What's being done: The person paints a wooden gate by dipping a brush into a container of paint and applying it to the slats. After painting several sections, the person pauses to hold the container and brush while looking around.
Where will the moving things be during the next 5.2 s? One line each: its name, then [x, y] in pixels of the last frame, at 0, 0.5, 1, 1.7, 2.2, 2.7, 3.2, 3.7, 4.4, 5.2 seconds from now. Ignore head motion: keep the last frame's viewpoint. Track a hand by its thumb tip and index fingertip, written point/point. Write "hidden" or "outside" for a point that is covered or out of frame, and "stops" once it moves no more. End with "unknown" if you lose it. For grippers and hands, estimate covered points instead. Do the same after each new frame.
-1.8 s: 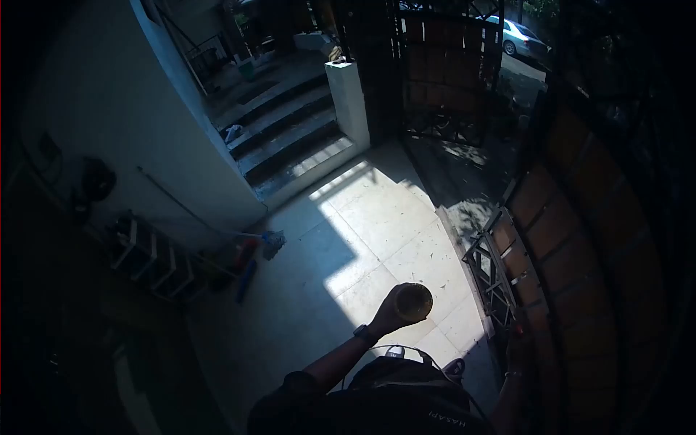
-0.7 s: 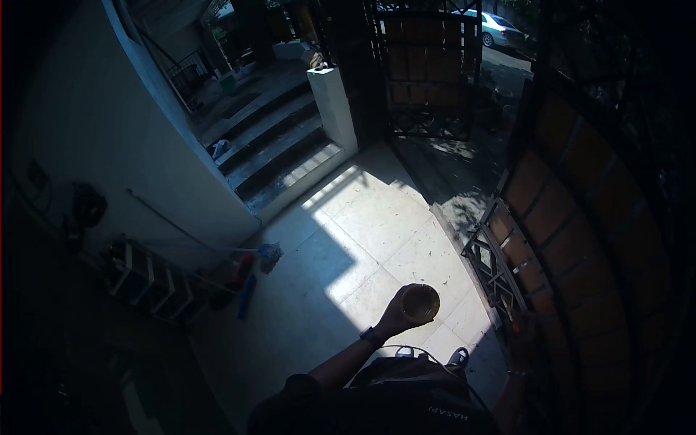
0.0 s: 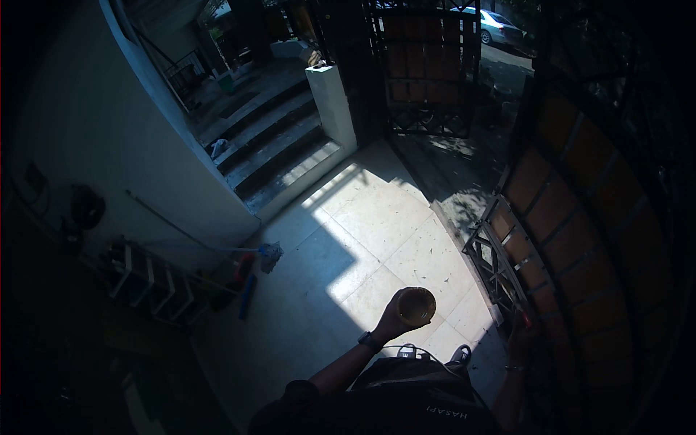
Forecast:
small round container of yellow paint: [418, 304] [423, 297] [466, 264] [514, 219] [560, 232] [568, 232] [584, 283] [585, 283] [550, 289] [549, 284]
paintbrush with red-tipped handle: [524, 314] [540, 310] [553, 300] [573, 301] [586, 261] [580, 217] [603, 281] [591, 306] [561, 303] [568, 287]
right hand: [515, 312]/[520, 302] [538, 312]/[539, 305] [558, 309]/[558, 306] [568, 304]/[572, 308] [584, 266]/[588, 267] [574, 215]/[582, 217] [602, 283]/[605, 282] [603, 319]/[599, 311] [568, 313]/[567, 310] [558, 294]/[562, 291]

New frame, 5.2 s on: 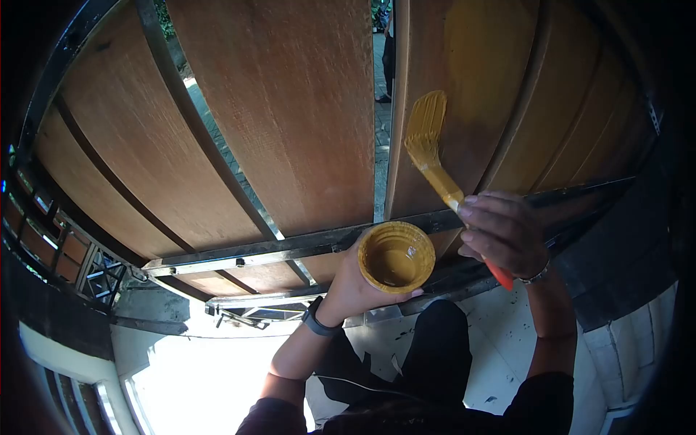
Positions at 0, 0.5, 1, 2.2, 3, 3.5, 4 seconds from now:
small round container of yellow paint: [396, 257] [369, 320] [354, 345] [346, 345] [348, 350] [349, 347] [343, 345]
paintbrush with red-tipped handle: [457, 201] [551, 127] [465, 222] [460, 173] [483, 207] [557, 87] [469, 232]
left hand: [417, 294]/[397, 232] [391, 347]/[372, 298] [377, 369]/[350, 324] [369, 369]/[341, 320] [371, 370]/[345, 325] [370, 368]/[348, 326] [366, 365]/[345, 328]
right hand: [458, 249]/[468, 235] [537, 171]/[569, 164] [462, 249]/[472, 237] [461, 219]/[472, 216] [480, 237]/[493, 234] [533, 125]/[569, 117] [467, 258]/[475, 248]

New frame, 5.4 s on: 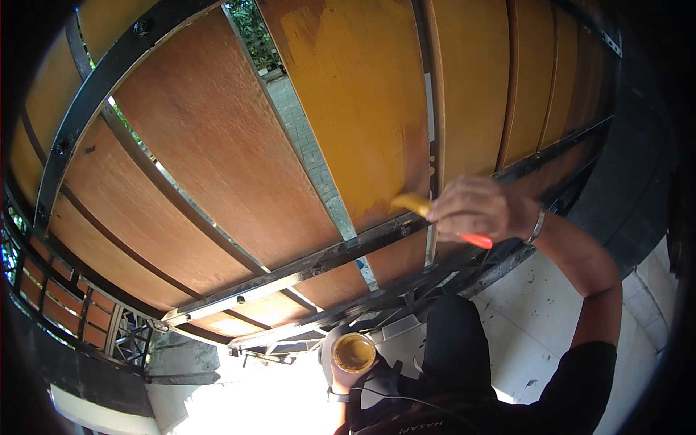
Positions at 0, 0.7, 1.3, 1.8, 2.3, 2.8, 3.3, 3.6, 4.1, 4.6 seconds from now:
paintbrush with red-tipped handle: [438, 216] [460, 196] [470, 206] [467, 187] [517, 84] [459, 207] [460, 138] [504, 13] [489, 121] [492, 113]
right hand: [442, 242]/[440, 231] [462, 219]/[464, 204] [462, 217]/[467, 206] [466, 196]/[477, 189] [506, 86]/[528, 75] [456, 229]/[463, 220] [463, 165]/[469, 161] [493, 29]/[504, 9] [485, 117]/[489, 110] [490, 114]/[500, 107]

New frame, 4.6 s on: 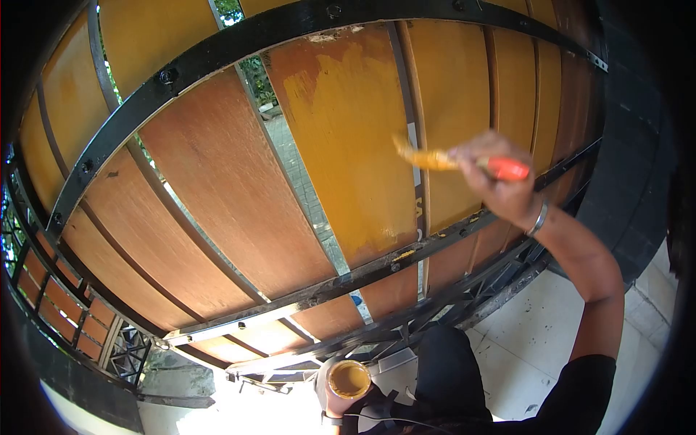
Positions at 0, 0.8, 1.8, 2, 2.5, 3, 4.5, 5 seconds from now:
small round container of yellow paint: [348, 380] [352, 379] [345, 380] [343, 382] [345, 380] [349, 381] [379, 346] [382, 336]
paintbrush with red-tipped handle: [460, 161] [423, 268] [345, 105] [341, 174] [341, 149] [398, 157] [414, 318] [433, 317]
left hand: [373, 387]/[348, 364] [376, 386]/[352, 363] [368, 386]/[344, 365] [366, 386]/[343, 368] [367, 388]/[342, 366] [370, 386]/[348, 365] [394, 360]/[369, 328] [399, 348]/[372, 319]
right hand: [459, 162]/[466, 155] [428, 287]/[427, 280] [346, 140]/[349, 130] [354, 206]/[350, 197] [355, 172]/[349, 164] [394, 198]/[399, 187] [429, 304]/[424, 301] [455, 300]/[448, 301]

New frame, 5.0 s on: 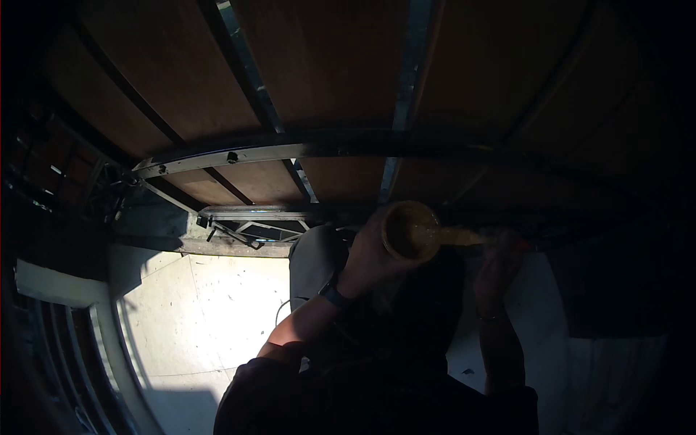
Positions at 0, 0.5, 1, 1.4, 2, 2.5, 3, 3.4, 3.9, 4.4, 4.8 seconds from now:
small round container of yellow paint: [411, 233] [449, 177] [448, 168] [445, 167] [410, 212] [392, 238] [387, 241] [384, 243] [382, 245] [337, 263] [336, 259]
paintbrush with red-tipped handle: [473, 238] [537, 195] [544, 181] [546, 143] [527, 123] [489, 136] [493, 134] [509, 130] [529, 136] [533, 134] [560, 132]
left hand: [425, 258]/[408, 206] [478, 223]/[449, 151] [477, 214]/[449, 148] [471, 209]/[442, 147] [428, 250]/[408, 184] [410, 273]/[392, 212] [406, 276]/[387, 215] [404, 275]/[384, 218] [404, 276]/[384, 220] [359, 282]/[346, 245] [357, 278]/[337, 240]
right hand: [505, 234]/[496, 230] [575, 208]/[569, 199] [579, 192]/[572, 181] [574, 152]/[573, 141] [520, 143]/[530, 123] [478, 159]/[487, 136] [488, 151]/[495, 134] [499, 148]/[507, 130] [520, 149]/[528, 134] [522, 145]/[530, 136] [551, 140]/[560, 132]

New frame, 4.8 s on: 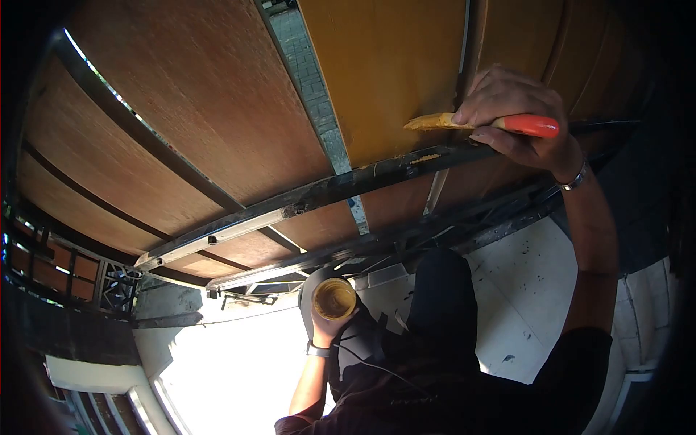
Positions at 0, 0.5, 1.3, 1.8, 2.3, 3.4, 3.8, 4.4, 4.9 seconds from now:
paintbrush with red-tipped handle: [476, 121] [469, 136] [492, 121] [500, 132] [516, 112] [392, 160] [380, 144] [406, 167] [401, 169]
right hand: [470, 134]/[475, 122] [467, 146]/[468, 135] [487, 133]/[488, 120] [493, 143]/[497, 130] [507, 120]/[515, 109] [393, 203]/[397, 196] [391, 179]/[400, 170] [410, 194]/[413, 185] [407, 211]/[409, 205]

